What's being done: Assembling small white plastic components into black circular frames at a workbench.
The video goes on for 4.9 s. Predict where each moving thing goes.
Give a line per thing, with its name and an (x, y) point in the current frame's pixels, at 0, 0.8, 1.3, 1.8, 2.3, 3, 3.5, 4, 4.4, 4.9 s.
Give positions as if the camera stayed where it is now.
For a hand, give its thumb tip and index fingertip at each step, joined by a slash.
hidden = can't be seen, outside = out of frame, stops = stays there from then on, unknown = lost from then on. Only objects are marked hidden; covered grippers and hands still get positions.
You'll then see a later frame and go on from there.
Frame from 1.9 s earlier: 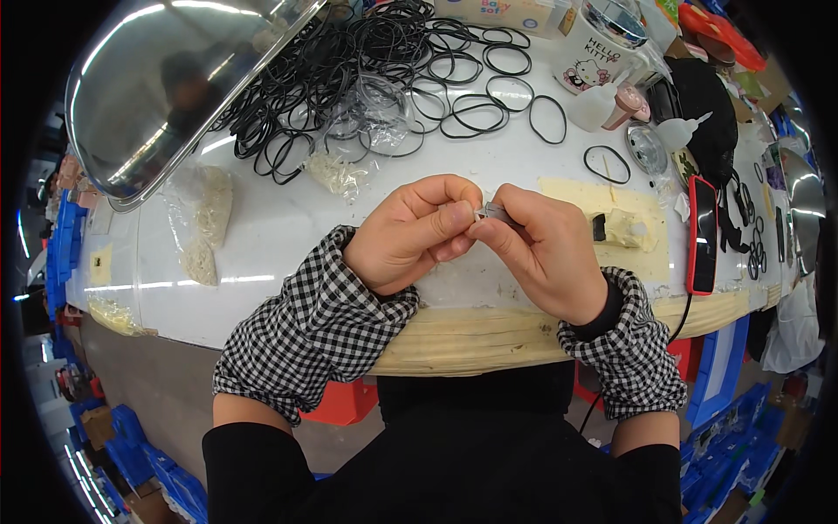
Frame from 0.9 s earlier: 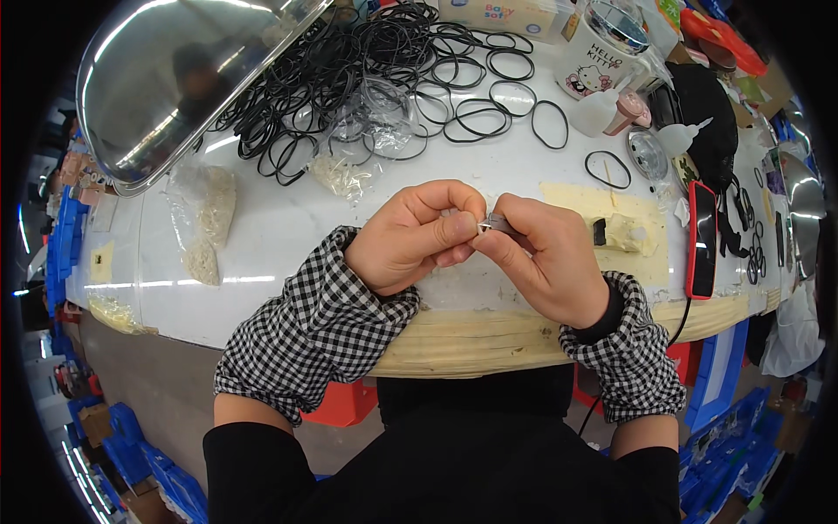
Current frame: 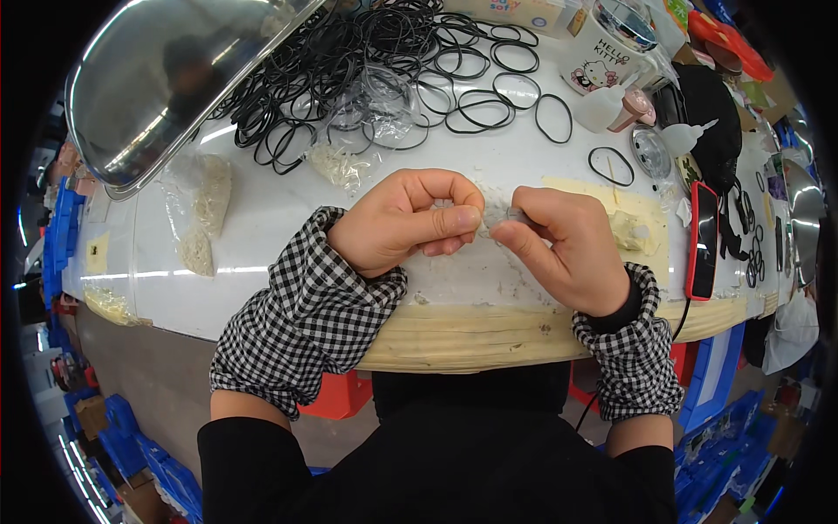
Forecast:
small gray metal blade tool: (517, 215) (526, 214) (502, 228) (543, 213) (545, 213) (505, 206) (504, 210) (503, 209) (499, 208) (513, 211)
left hand: (474, 214)/(475, 226) (430, 160)/(446, 154) (418, 153)/(439, 147) (471, 191)/(489, 213) (470, 196)/(483, 205) (465, 190)/(482, 207) (466, 193)/(484, 210) (466, 193)/(484, 209) (463, 192)/(479, 202) (462, 189)/(475, 206)
right hand: (492, 231)/(535, 238) (519, 230)/(525, 221) (504, 237)/(514, 224) (497, 220)/(507, 202) (496, 219)/(507, 208) (479, 221)/(516, 220) (478, 221)/(517, 230) (479, 223)/(514, 227) (476, 221)/(511, 231) (482, 228)/(521, 233)

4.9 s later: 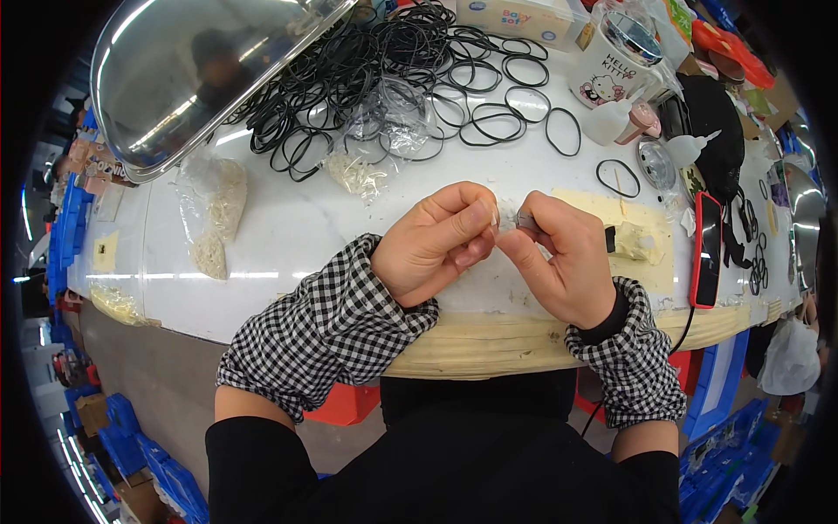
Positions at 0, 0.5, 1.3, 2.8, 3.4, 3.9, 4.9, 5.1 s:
small gray metal blade tool: (525, 221) (544, 201) (478, 239) (550, 199) (547, 204) (544, 206) (509, 208) (509, 210)
handful of small white plastic pieces: hidden (453, 218) (423, 195) hidden hidden hidden hidden hidden
left hand: (476, 200)/(489, 216) (464, 179)/(476, 191) (426, 160)/(444, 153) (483, 198)/(498, 216) (478, 191)/(489, 206) (481, 186)/(496, 203) (473, 196)/(489, 206) (475, 198)/(488, 206)
right hand: (495, 238)/(532, 243) (511, 214)/(539, 213) (484, 246)/(491, 234) (508, 201)/(508, 199) (506, 210)/(511, 202) (501, 212)/(515, 207) (488, 218)/(520, 223) (488, 220)/(520, 228)

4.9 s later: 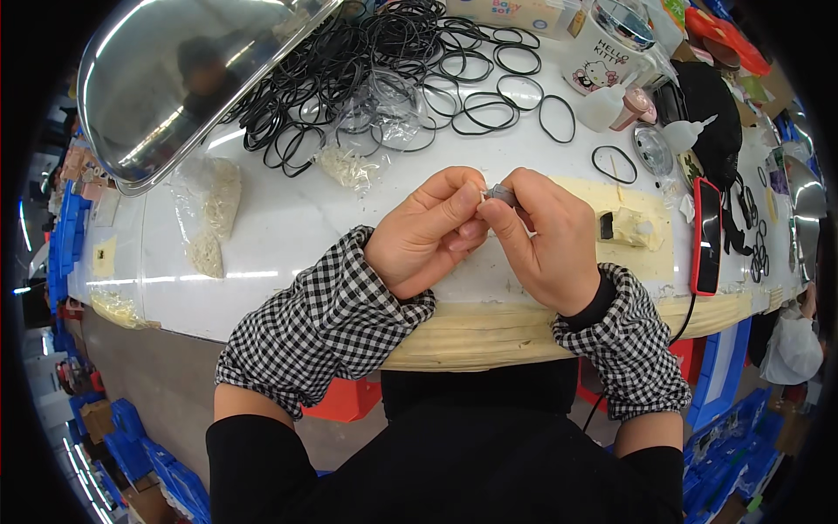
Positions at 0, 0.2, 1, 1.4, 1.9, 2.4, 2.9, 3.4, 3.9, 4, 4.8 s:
small gray metal blade tool: (501, 195) (502, 197) (505, 200) (513, 202) (504, 210) (473, 235) (526, 205) (505, 199) (500, 204) stops
handful of small white plastic pieces: hidden hidden hidden hidden (434, 187) (417, 181) hidden hidden hidden hidden hidden
left hand: (464, 184)/(480, 193) (466, 186)/(480, 194) (467, 187)/(483, 197) (470, 192)/(483, 204) (436, 151)/(451, 155) (422, 151)/(434, 145) (476, 183)/(497, 202) (462, 178)/(488, 199) (460, 184)/(498, 193) (461, 185)/(499, 194) (464, 184)/(488, 207)
right hand: (480, 206)/(513, 210) (480, 208)/(514, 216) (482, 211)/(516, 214) (487, 218)/(530, 215) (482, 230)/(516, 221) (477, 244)/(487, 231) (490, 208)/(510, 196) (481, 212)/(514, 208) (479, 218)/(510, 216) stops

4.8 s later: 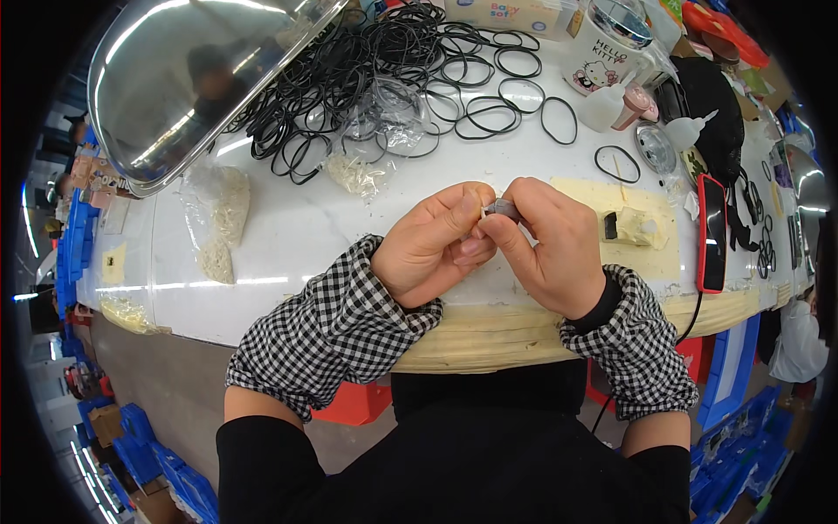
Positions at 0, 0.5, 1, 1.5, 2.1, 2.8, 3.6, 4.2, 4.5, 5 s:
small gray metal blade tool: (504, 208) (518, 192) (474, 235) (529, 203) (526, 206) (505, 201) stops
tiny white plastic piece: (484, 210) (443, 156) hidden hidden hidden hidden hidden hidden hidden hidden
left hand: (466, 188)/(490, 210) (423, 148)/(444, 154) (419, 152)/(440, 151) (475, 192)/(496, 204) (476, 191)/(490, 205) (467, 179)/(492, 204) (465, 180)/(491, 208) (464, 177)/(478, 215) (464, 181)/(484, 213) (465, 182)/(488, 211)
right hand: (481, 222)/(513, 217) (496, 209)/(521, 205) (489, 240)/(490, 227) (510, 201)/(511, 187) (511, 210)/(511, 193) (481, 218)/(514, 213) (478, 215)/(512, 213) unknown

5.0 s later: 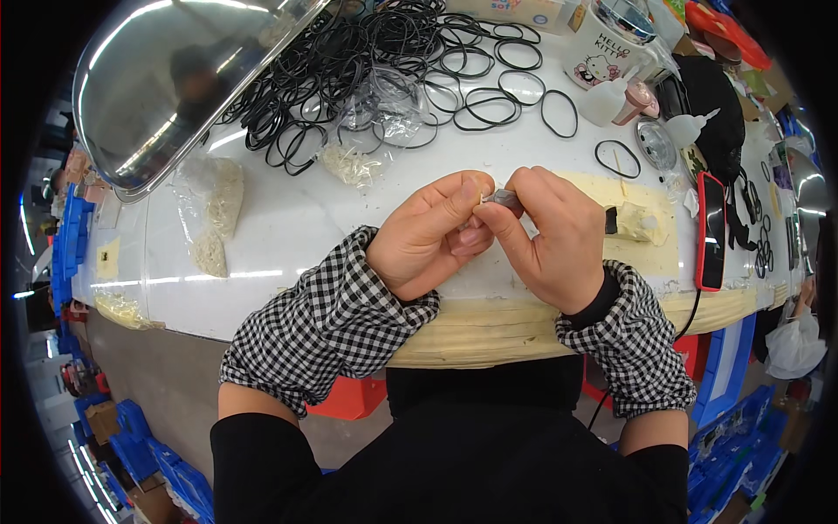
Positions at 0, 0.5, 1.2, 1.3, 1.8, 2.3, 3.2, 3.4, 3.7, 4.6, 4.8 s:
small gray metal blade tool: (504, 199) (503, 208) (466, 259) (469, 254) (481, 242) (530, 195) (509, 197) (512, 202) (513, 200) (531, 204) (531, 194)
left hand: (465, 173)/(488, 204) (467, 178)/(489, 205) (422, 143)/(440, 132) (421, 141)/(442, 133) (425, 140)/(444, 140) (476, 184)/(495, 198) (473, 178)/(483, 206) (472, 180)/(480, 210) (475, 181)/(481, 211) (472, 183)/(491, 205) (475, 180)/(495, 197)
right hand: (478, 210)/(516, 208) (475, 218)/(512, 218) (474, 266)/(477, 250) (477, 260)/(479, 246) (487, 251)/(488, 236) (501, 198)/(513, 189) (484, 212)/(519, 216) (485, 215)/(524, 219) (485, 215)/(527, 213) (503, 211)/(511, 195) (503, 200)/(516, 186)

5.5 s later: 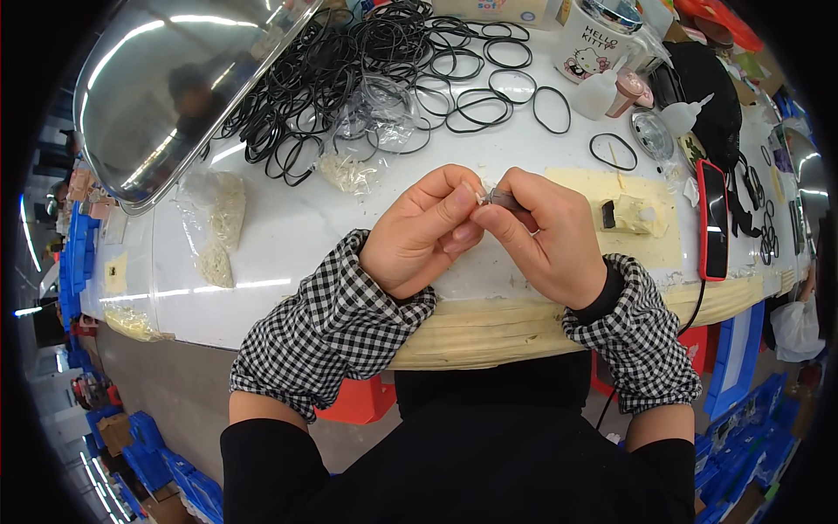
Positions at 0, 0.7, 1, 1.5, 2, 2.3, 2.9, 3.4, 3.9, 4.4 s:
small gray metal blade tool: (501, 199) (500, 205) (500, 207) (465, 232) (522, 188) (511, 184) (496, 195) stops
left hand: (462, 186)/(477, 197) (463, 192)/(476, 202) (417, 154)/(433, 155) (410, 157)/(424, 149) (469, 180)/(486, 192) (455, 170)/(488, 190) (456, 183)/(482, 193) (456, 181)/(478, 200) (458, 178)/(480, 197) (455, 182)/(476, 202)
right hand: (475, 216)/(514, 216) (477, 220)/(514, 227) (482, 229)/(508, 224) (471, 240)/(480, 227) (489, 191)/(504, 187) (478, 206)/(506, 199) (473, 210)/(507, 212) (473, 213)/(507, 221) stops

